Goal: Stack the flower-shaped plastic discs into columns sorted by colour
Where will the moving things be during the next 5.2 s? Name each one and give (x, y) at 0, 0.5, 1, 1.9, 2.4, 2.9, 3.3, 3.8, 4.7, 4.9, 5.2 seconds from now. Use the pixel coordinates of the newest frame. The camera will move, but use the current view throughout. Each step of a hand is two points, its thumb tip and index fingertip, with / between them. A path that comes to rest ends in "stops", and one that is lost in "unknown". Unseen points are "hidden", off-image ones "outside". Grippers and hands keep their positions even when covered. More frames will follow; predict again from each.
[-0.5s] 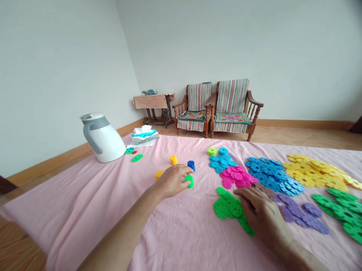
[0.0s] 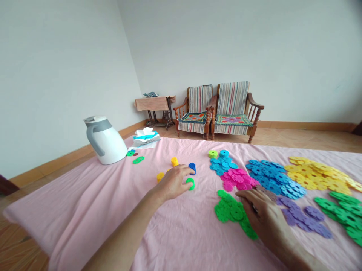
green flower-shaped disc: (221, 193) (221, 193) (221, 193) (217, 185) (191, 177) (191, 182) (191, 181) (191, 181) hidden hidden hidden
green flower-shaped disc: hidden hidden hidden hidden hidden hidden hidden (223, 218) (191, 179) stops
left hand: (190, 183)/(197, 176) (223, 199)/(231, 196) (220, 198)/(223, 195) (217, 193)/(220, 185) (190, 183)/(194, 177) (189, 186)/(193, 181) (195, 184)/(200, 176) (227, 232)/(228, 220) (188, 184)/(195, 178) stops

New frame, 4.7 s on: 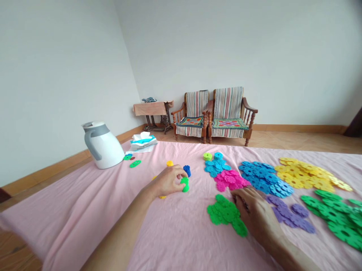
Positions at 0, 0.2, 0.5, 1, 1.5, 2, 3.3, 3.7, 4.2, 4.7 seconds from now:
green flower-shaped disc: hidden hidden hidden (214, 211) (217, 209) (184, 179) stops
left hand: (182, 186)/(189, 180) (182, 187)/(188, 181) (182, 187)/(187, 182) (225, 229)/(227, 212) (227, 219)/(230, 207) (185, 185)/(188, 178) (184, 192)/(192, 178) (192, 191)/(183, 186) (192, 185)/(183, 183) (192, 182)/(183, 182)
right hand: (235, 197)/(232, 200) (235, 197)/(231, 199) (235, 197)/(231, 199) (237, 195)/(233, 199) (239, 194)/(233, 196) (240, 194)/(241, 191) (243, 194)/(240, 192) stops

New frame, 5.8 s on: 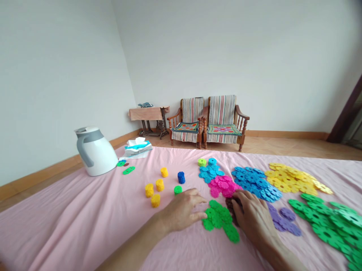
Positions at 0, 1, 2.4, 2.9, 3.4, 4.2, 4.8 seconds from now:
green flower-shaped disc: (209, 214) (183, 187) (178, 188) hidden hidden hidden hidden
green flower-shaped disc: hidden (206, 216) (206, 215) (181, 188) (178, 187) (178, 188) hidden
green flower-shaped disc: hidden hidden hidden (205, 217) (205, 217) (205, 217) (181, 188)
left hand: (208, 218)/(209, 206) (191, 193)/(189, 187) (214, 232)/(214, 214) (187, 195)/(187, 187) (179, 193)/(179, 187) (208, 229)/(214, 219) (183, 193)/(185, 187)

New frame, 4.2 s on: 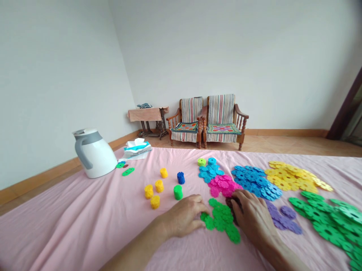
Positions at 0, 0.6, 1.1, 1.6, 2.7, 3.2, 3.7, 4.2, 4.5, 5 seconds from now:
green flower-shaped disc: (205, 217) (180, 188) (178, 188) (177, 187) hidden hidden hidden hidden hidden hidden
green flower-shaped disc: (209, 224) (209, 224) (209, 224) (209, 224) (177, 185) (178, 187) stops
left hand: (209, 229)/(214, 219) (182, 193)/(185, 187) (178, 193)/(180, 188) (201, 217)/(201, 208) (176, 190)/(179, 184) (177, 192)/(179, 187) (176, 191)/(182, 182) (177, 196)/(185, 181) (193, 192)/(196, 191) (214, 212)/(222, 209)

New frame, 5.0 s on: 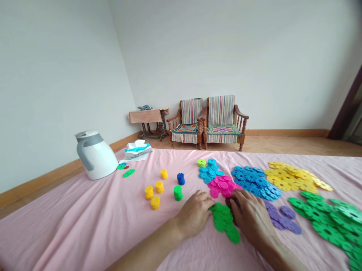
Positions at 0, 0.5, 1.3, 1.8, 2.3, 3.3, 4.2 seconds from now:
green flower-shaped disc: (213, 207) (204, 203) (187, 194) (178, 189) hidden hidden hidden
green flower-shaped disc: hidden (217, 211) (213, 202) (189, 183) (176, 188) stops
left hand: (214, 212)/(221, 209) (204, 205)/(205, 196) (177, 184)/(179, 178) (179, 198)/(177, 187) (175, 196)/(173, 192) (169, 195)/(171, 203) (172, 194)/(174, 203)
right hand: (233, 199)/(230, 203) (223, 204)/(218, 194) (211, 208)/(211, 199) (187, 185)/(189, 182) (177, 191)/(174, 187) (191, 199)/(181, 194) (189, 199)/(178, 193)

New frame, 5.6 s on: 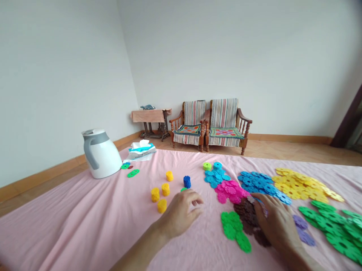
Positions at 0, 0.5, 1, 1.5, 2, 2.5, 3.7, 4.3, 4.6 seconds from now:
green flower-shaped disc: (225, 217) (225, 217) (226, 216) (224, 219) (219, 224) (219, 221) (184, 191) stops
left hand: (201, 210)/(204, 206) (229, 226)/(233, 219) (229, 222)/(228, 223) (230, 232)/(229, 223) (201, 206)/(205, 205) (221, 232)/(223, 226) (164, 180)/(169, 174) (156, 200)/(162, 192) (155, 200)/(160, 194)
right hand: (255, 202)/(250, 196) (257, 202)/(251, 198) (256, 204)/(249, 199) (248, 202)/(242, 200) (255, 201)/(248, 197) (251, 197)/(245, 193) (252, 201)/(246, 197) stops

